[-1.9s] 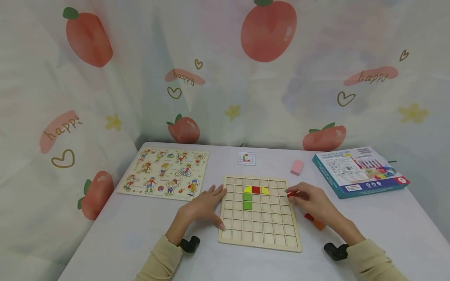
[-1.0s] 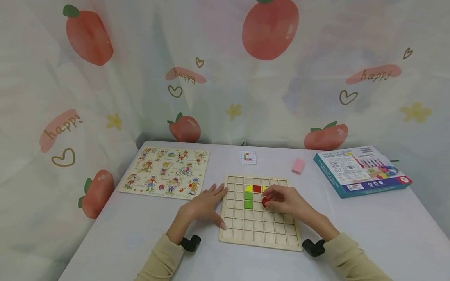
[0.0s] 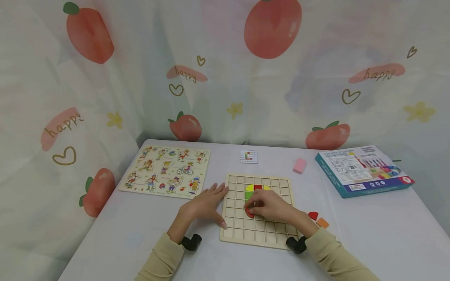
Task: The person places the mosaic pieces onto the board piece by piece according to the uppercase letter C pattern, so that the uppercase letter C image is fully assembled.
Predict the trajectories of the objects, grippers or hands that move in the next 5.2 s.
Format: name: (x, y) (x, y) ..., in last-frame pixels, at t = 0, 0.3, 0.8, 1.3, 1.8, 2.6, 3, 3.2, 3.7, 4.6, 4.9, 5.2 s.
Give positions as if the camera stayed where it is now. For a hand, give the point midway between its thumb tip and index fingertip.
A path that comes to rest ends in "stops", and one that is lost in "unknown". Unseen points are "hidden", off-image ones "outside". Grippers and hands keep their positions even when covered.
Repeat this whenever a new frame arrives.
orange square mosaic piece: (323, 223) (323, 223) (323, 223) hidden hidden (320, 222) (322, 224) (321, 223) (311, 220) (278, 206) (270, 205) (263, 207)
right hand: (254, 209) (254, 212) (260, 211) (277, 213) (300, 214) (324, 219) (329, 222) (327, 223) (316, 216) (287, 203) (279, 203) (272, 206)

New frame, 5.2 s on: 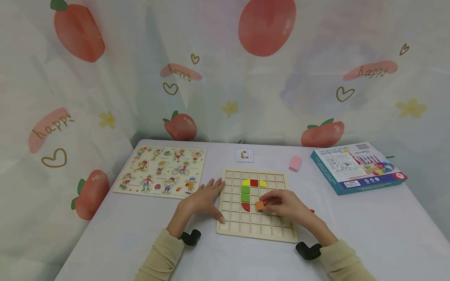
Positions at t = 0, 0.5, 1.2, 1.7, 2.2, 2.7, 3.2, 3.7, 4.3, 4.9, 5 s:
red quarter-circle mosaic piece: (312, 211) (312, 211) (312, 211) (312, 211) (312, 211) (309, 213) (306, 208) (294, 211) (278, 210) (266, 209) (265, 209)
right hand: (268, 204) (264, 208) (277, 206) (301, 207) (314, 208) (316, 212) (309, 209) (300, 207) (284, 206) (273, 206) (272, 206)

